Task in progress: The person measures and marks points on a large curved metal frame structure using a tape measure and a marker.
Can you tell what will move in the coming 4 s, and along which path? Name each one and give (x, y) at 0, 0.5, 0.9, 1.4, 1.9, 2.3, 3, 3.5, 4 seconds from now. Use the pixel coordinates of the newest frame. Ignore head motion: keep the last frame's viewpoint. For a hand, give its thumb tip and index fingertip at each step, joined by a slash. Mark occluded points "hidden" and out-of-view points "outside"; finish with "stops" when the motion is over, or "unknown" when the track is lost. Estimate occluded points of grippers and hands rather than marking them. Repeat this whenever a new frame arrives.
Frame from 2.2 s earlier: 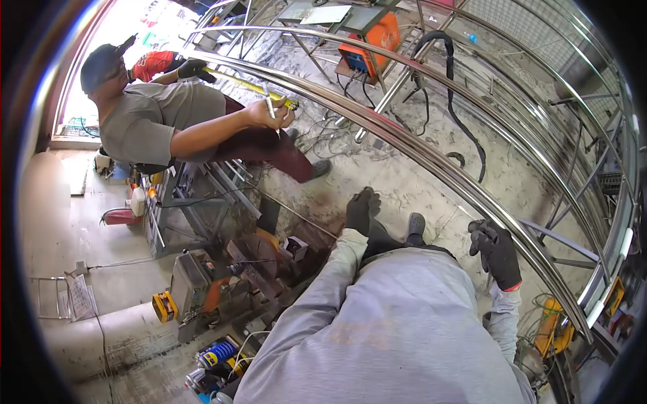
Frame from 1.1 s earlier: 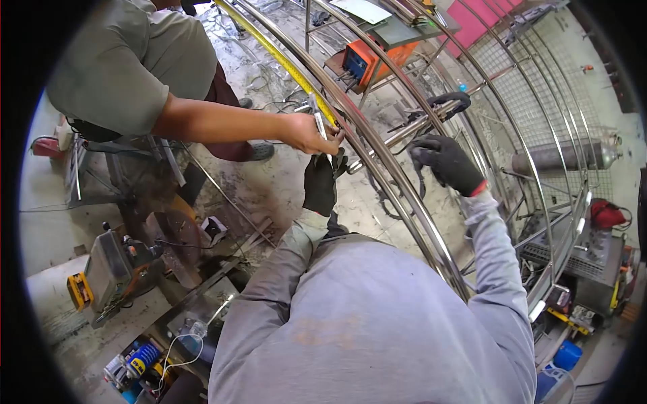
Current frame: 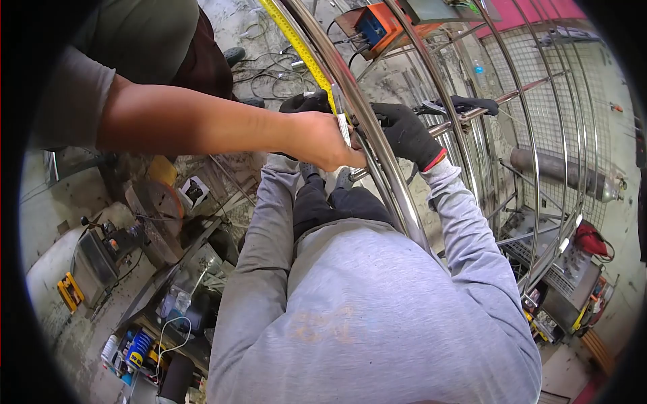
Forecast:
small silver metal piece: (380, 119) (390, 130) (426, 159) (447, 181) (451, 182) (445, 181) (445, 182) (444, 182) (439, 184)
left hand: (335, 135)/(335, 137) (325, 158)/(336, 152) (334, 140)/(330, 135) (328, 123)/(333, 121) (326, 147)/(332, 146) (344, 130)/(339, 130) (335, 134)/(348, 138) (289, 142)/(304, 139) (291, 141)/(308, 142)
right hand: (365, 136)/(360, 118) (376, 136)/(371, 124) (416, 163)/(412, 151) (438, 183)/(434, 172) (441, 184)/(437, 172) (438, 182)/(435, 172) (436, 182)/(432, 172) (435, 183)/(432, 173) (431, 187)/(427, 177)

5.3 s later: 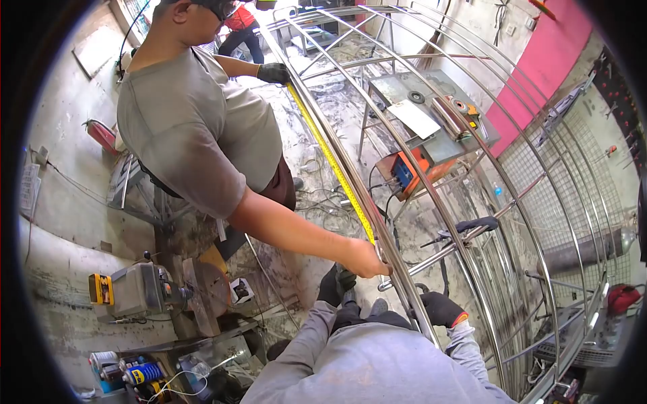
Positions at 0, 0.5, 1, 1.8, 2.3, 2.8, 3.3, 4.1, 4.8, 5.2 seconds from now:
left hand: (334, 264)/(347, 266) (335, 263)/(347, 270) (335, 264)/(348, 265) (336, 264)/(348, 267) (336, 263)/(347, 269) (339, 262)/(342, 273) (339, 263)/(343, 271) (340, 262)/(343, 271) (334, 267)/(337, 276) (330, 276)/(340, 281)
right hand: (412, 315)/(412, 309) (415, 314)/(413, 309) (416, 312)/(414, 309) (416, 312)/(414, 308) (415, 313)/(412, 309) (415, 314)/(412, 309) (414, 315)/(412, 309) (412, 314)/(413, 309) (425, 317)/(426, 314) (450, 334)/(452, 332)

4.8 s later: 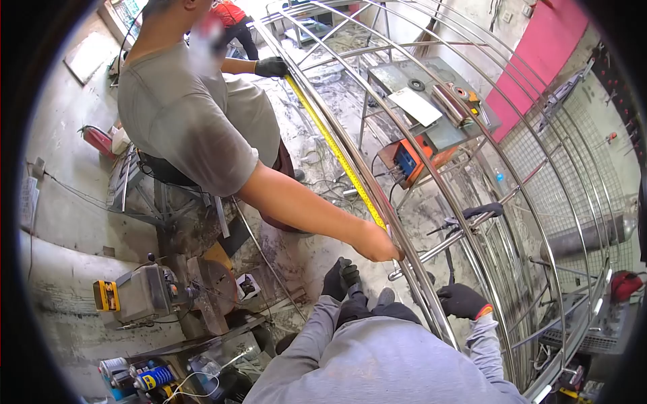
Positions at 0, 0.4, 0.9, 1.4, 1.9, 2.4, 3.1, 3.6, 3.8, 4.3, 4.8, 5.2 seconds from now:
left hand: (342, 258)/(346, 267) (338, 268)/(349, 272) (300, 303)/(305, 308) (301, 339)/(298, 339) (298, 339)/(296, 336) (303, 341)/(299, 338) stops
right hand: (437, 305)/(437, 302) (463, 321)/(464, 319) (479, 386)/(479, 385) outside stops

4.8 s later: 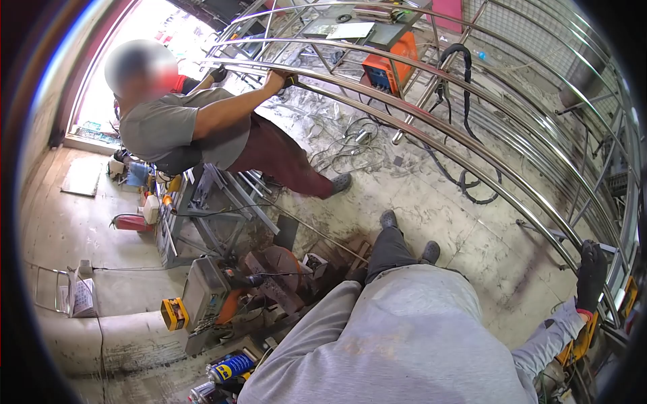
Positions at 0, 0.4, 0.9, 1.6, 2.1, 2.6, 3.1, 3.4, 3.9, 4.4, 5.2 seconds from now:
small silver metal piece: hidden hidden hidden hidden hidden hidden hidden hidden (586, 248) (484, 233) (390, 180)
left hand: (372, 274)/(369, 273) (372, 273)/(369, 272) (371, 271)/(369, 272) (376, 274)/(372, 275) (373, 274)/(370, 274) (374, 274)/(371, 275) (374, 276)/(371, 275) (371, 275)/(368, 275) (364, 262)/(361, 261) (463, 267)/(465, 254) (399, 189)/(403, 189)
right hand: (588, 245)/(585, 246) (588, 244)/(585, 249) (588, 244)/(585, 249) (588, 243)/(584, 247) (588, 244)/(585, 245) (588, 244)/(584, 249) (588, 243)/(585, 249) (590, 243)/(586, 248) (586, 248)/(579, 251) (507, 213)/(500, 201) (605, 239)/(610, 237)

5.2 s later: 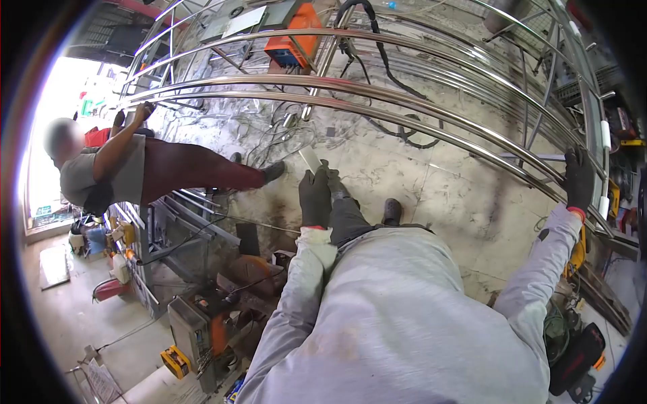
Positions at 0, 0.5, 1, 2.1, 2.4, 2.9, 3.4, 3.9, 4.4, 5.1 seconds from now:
small silver metal piece: (310, 160) (296, 129) (300, 128) (300, 127) (300, 129) (298, 127) (302, 126) (303, 127) (298, 204) (384, 194)
left hand: (323, 166)/(328, 164) (305, 142)/(302, 145) (308, 142)/(305, 142) (306, 135)/(300, 140) (308, 136)/(304, 141) (309, 140)/(304, 142) (308, 132)/(303, 138) (307, 134)/(303, 140) (313, 211)/(311, 211) (385, 203)/(385, 210)
right hand: (571, 152)/(576, 149) (568, 150)/(570, 147) (567, 150)/(568, 148) (566, 151)/(569, 148) (569, 150)/(572, 151) (567, 150)/(569, 152) (559, 168)/(566, 147) (568, 150)/(570, 147) (577, 159)/(586, 152) (498, 198)/(523, 188)

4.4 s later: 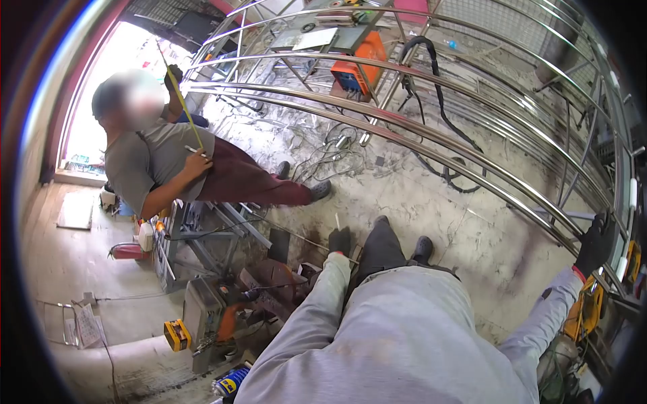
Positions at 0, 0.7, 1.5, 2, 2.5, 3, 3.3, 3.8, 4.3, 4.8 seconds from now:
small silver metal piece: (338, 222) (420, 228) (534, 309) (569, 299) (601, 287) (627, 272) (634, 277) (629, 281) stops
left hand: (351, 231)/(348, 231) (419, 237)/(418, 243) (527, 323)/(522, 314) (524, 300)/(523, 298) (507, 296)/(505, 297) (517, 302)/(514, 299) (540, 298)/(536, 297) stops
right hand: (601, 216)/(610, 209) (522, 246)/(546, 239) (544, 296)/(540, 293) (580, 326)/(579, 323) (626, 308)/(626, 301) (629, 268)/(630, 262) (630, 278)/(633, 272) (626, 282)/(630, 273) stops

